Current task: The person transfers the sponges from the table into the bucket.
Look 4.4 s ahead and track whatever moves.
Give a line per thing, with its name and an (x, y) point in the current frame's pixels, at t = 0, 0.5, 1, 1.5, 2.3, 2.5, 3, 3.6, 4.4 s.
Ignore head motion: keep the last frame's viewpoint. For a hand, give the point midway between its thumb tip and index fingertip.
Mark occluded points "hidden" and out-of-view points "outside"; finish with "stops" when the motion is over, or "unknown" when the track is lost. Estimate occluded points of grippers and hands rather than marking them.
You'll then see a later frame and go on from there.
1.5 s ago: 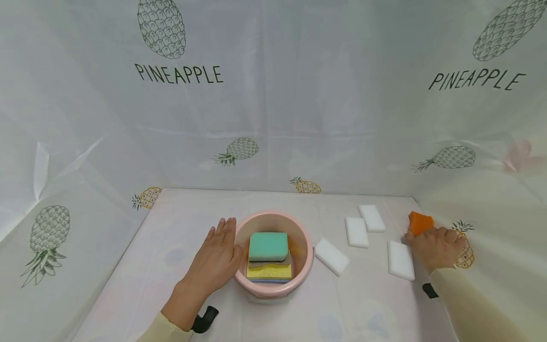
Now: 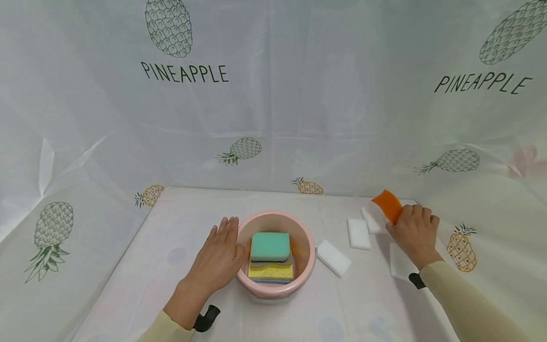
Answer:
orange sponge: (388, 206) (354, 202) (308, 203) (280, 219) (272, 235) (271, 238) (272, 239) (270, 243) (270, 243)
right hand: (405, 224) (373, 215) (324, 213) (294, 225) (285, 238) (283, 240) (282, 241) (285, 240) (350, 248)

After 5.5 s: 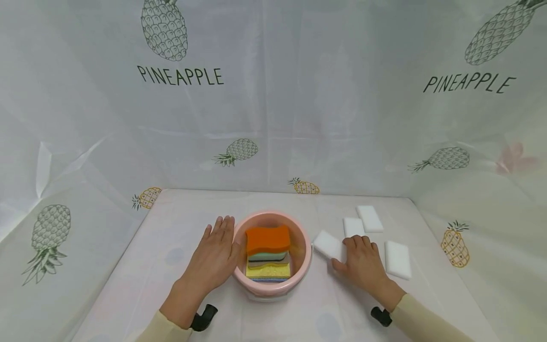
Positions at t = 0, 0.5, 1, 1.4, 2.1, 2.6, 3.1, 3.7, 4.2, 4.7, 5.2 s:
white sponge: (330, 246) (333, 221) (307, 218) (279, 242) (269, 261) (267, 265) (267, 267) (269, 275) stops
right hand: (343, 256) (348, 230) (323, 226) (293, 247) (281, 263) (277, 268) (278, 272) (286, 255) (332, 217) (363, 236) (361, 244)

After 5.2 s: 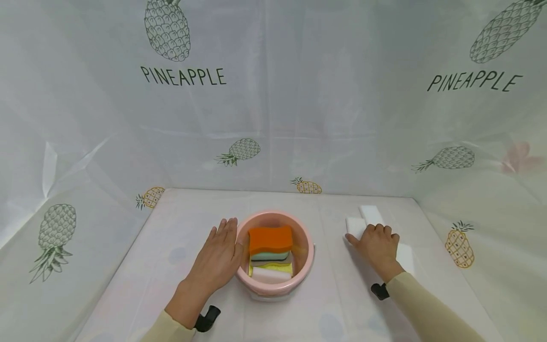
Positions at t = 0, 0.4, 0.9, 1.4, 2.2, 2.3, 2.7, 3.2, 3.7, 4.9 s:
white sponge: (356, 228) (356, 228) (348, 225) (341, 220) (330, 209) (326, 208) (298, 218) (276, 253) (273, 261) (270, 269)
right hand: (364, 244) (364, 246) (358, 241) (354, 233) (343, 216) (339, 215) (310, 225) (286, 258) (283, 263) (283, 253)

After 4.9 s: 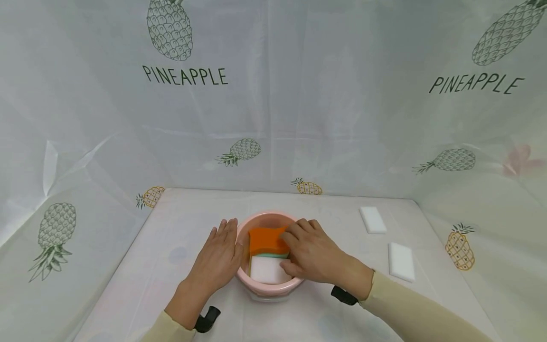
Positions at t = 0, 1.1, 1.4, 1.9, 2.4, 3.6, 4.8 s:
white sponge: (401, 261) (401, 261) (400, 258) (399, 255) (399, 253) (379, 234) (324, 216)
right hand: (283, 254) (362, 235) (390, 257) (408, 273) (413, 272) (394, 246) (337, 223)

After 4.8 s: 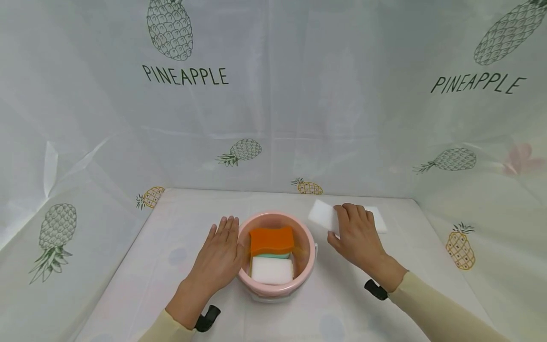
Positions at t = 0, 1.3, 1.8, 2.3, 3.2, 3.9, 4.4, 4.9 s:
white sponge: (326, 217) (274, 256) (274, 261) (271, 267) stops
right hand: (338, 222) (281, 261) (280, 263) (279, 265) (302, 233) (356, 210) (390, 213) (385, 225)

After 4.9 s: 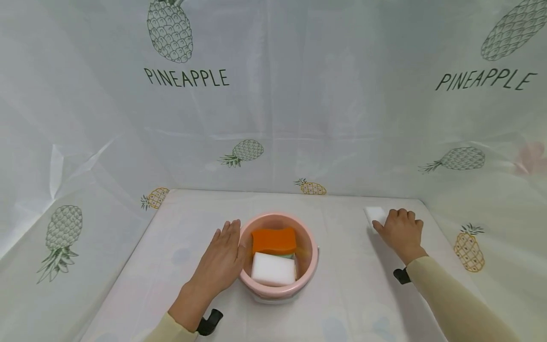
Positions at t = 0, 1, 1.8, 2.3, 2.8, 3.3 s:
white sponge: (375, 217) (375, 215) (349, 200) (316, 209) (287, 238) (273, 264)
right hand: (390, 226) (387, 229) (363, 208) (330, 215) (301, 243) (286, 265)

